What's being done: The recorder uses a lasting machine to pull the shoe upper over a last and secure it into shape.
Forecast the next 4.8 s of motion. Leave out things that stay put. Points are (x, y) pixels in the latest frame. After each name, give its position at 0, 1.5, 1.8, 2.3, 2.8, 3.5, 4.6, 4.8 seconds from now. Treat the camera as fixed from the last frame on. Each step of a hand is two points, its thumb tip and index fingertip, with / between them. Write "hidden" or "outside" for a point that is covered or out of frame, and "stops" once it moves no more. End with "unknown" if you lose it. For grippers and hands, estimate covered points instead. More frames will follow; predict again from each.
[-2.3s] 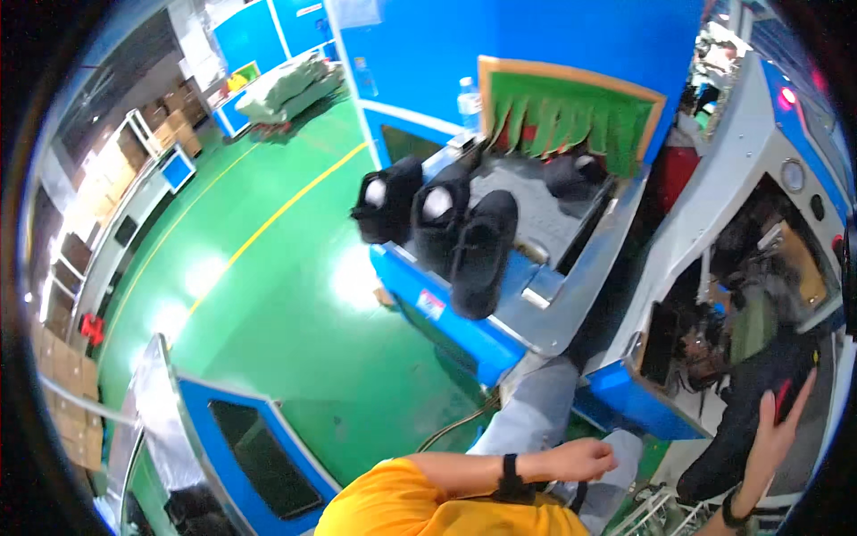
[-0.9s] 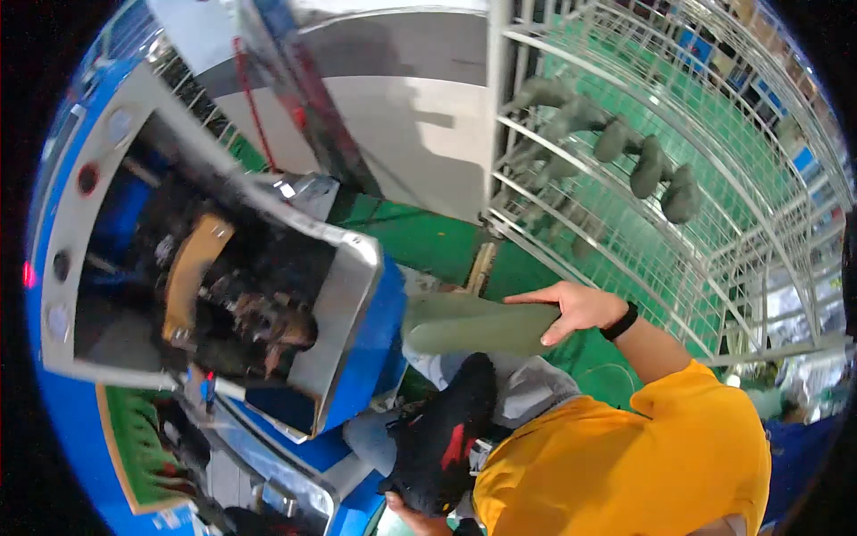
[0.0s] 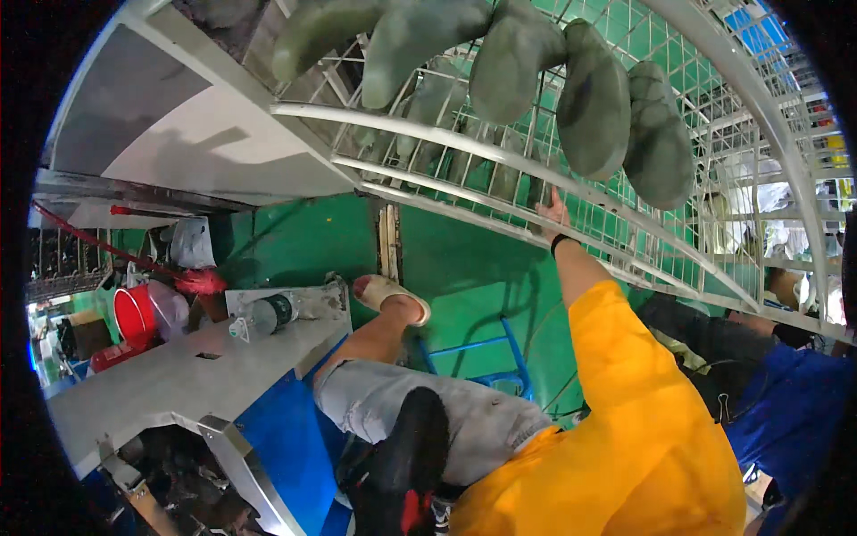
black shoe with red sole patch: (399, 469) outside outside outside outside stops
left hand: (398, 504)/(402, 484) outside outside outside outside outside outside outside
right hand: (541, 204)/(554, 183) (363, 461)/(351, 451) outside outside (398, 484)/(390, 475) (372, 509)/(365, 501) (378, 535)/(370, 523) (378, 535)/(375, 528)

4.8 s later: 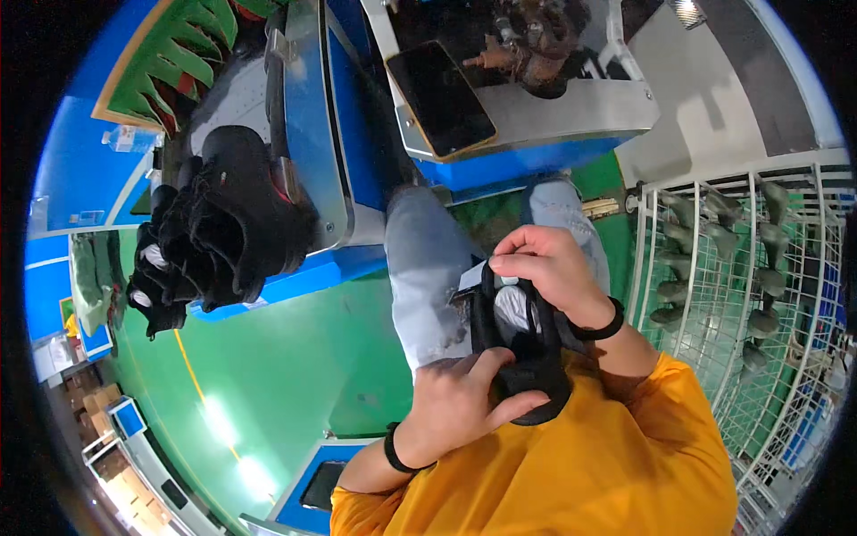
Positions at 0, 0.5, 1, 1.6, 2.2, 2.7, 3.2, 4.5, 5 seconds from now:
black shoe with paper stuffing: (520, 346) (494, 331) (492, 318) (520, 313) (536, 300) (522, 287) (529, 294) (453, 431) (326, 482)
black shoe with paper stuffing: (171, 255) (171, 255) (171, 255) (171, 255) (176, 248) (181, 253) (159, 242) (399, 449) (323, 499)
left hand: (539, 397)/(501, 362) (510, 411)/(473, 381) (511, 401)/(472, 368) (156, 317)/(158, 302) (139, 225)/(154, 233) (142, 219)/(156, 229) (184, 274)/(173, 268) (465, 490)/(435, 439) (382, 515)/(353, 506)
right hand: (497, 264)/(496, 256) (472, 261)/(474, 239) (471, 252)/(472, 235) (504, 235)/(501, 230) (524, 223)/(523, 219) (513, 219)/(512, 218) (521, 224)/(518, 219) (354, 390)/(354, 373) (421, 271)/(421, 271)

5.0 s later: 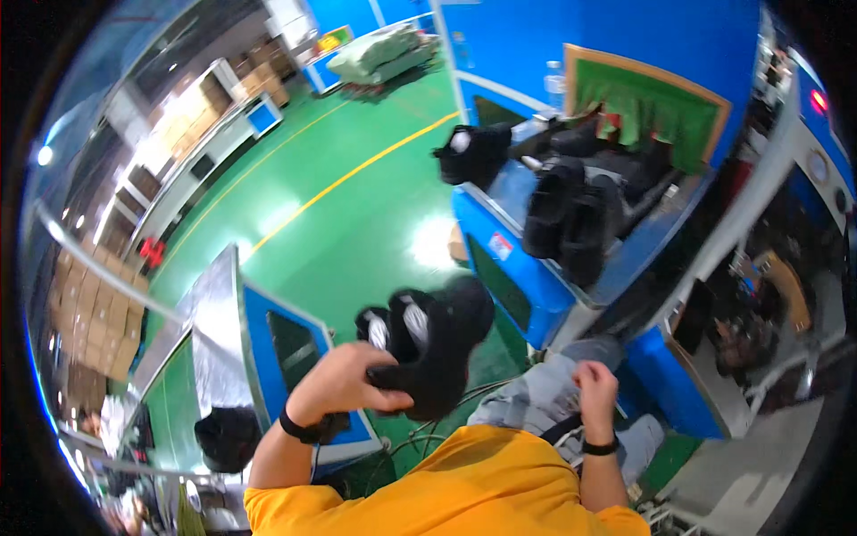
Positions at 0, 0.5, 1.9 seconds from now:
black shoe with paper stuffing: (442, 346) (175, 301) hidden
black shoe with paper stuffing: (380, 342) (148, 325) hidden
left hand: (404, 402)/(391, 373) (185, 342)/(170, 331) (563, 274)/(572, 224)
right hand: (583, 367)/(579, 367) (608, 381)/(605, 383) (608, 417)/(604, 415)

